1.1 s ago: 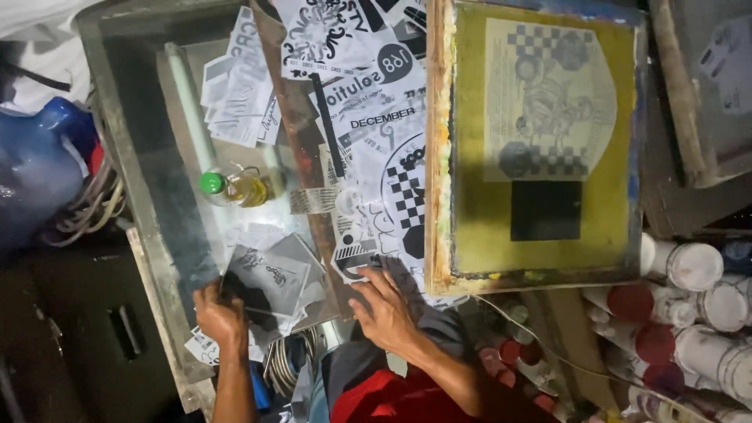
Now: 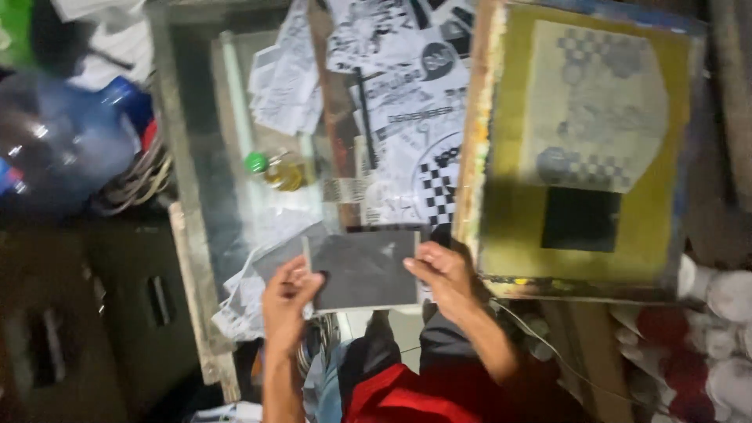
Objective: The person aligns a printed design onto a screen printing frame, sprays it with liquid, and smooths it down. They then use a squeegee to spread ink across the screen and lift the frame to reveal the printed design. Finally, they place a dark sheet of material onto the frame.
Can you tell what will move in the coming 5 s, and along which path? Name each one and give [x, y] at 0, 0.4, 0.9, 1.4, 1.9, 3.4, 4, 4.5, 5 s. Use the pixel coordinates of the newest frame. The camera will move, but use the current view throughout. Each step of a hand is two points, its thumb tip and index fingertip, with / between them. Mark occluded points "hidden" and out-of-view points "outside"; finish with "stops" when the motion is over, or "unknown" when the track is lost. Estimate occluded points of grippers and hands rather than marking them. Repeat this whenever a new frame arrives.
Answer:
dark sheet with pale edges: [364, 269] [527, 231] [516, 213] stops
dark rectangular sheet: [282, 258] [282, 258] [282, 258] [282, 258] [282, 258] [300, 264] [305, 258] [394, 257] [637, 248]
left hand: [323, 279]/[305, 259] [496, 216]/[494, 222] [491, 197]/[485, 202] [490, 196]/[488, 200] [489, 199]/[486, 201] [307, 282]/[276, 295] [301, 288]/[284, 283] [388, 278]/[367, 264] [624, 233]/[616, 227]
right hand: [403, 264]/[411, 255] [559, 233]/[571, 225] [557, 213]/[565, 206] [556, 210]/[563, 205] [554, 210]/[559, 206] [533, 229]/[538, 212] [460, 275]/[462, 262] [471, 263]/[466, 237] [688, 250]/[700, 244]

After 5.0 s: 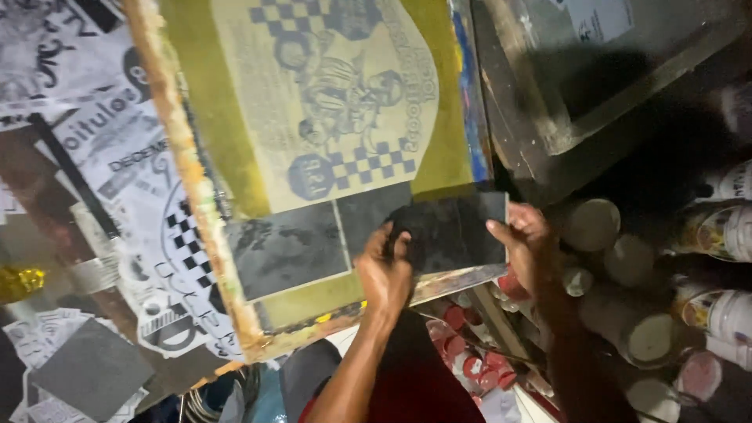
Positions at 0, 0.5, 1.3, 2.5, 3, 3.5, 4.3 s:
dark rectangular sheet: [450, 231] [453, 190] [447, 185] [445, 188] [446, 189] stops
left hand: [405, 238]/[399, 232] [402, 207]/[394, 205] [399, 207]/[392, 204] [396, 212]/[391, 198] [395, 211]/[392, 200] [397, 213]/[392, 200] [402, 226]/[389, 199]
right hand: [491, 226]/[506, 213] [483, 192]/[496, 174] [479, 190]/[491, 173] [478, 188]/[490, 172] [477, 187]/[489, 172] [480, 188]/[494, 173] [473, 184]/[472, 163]

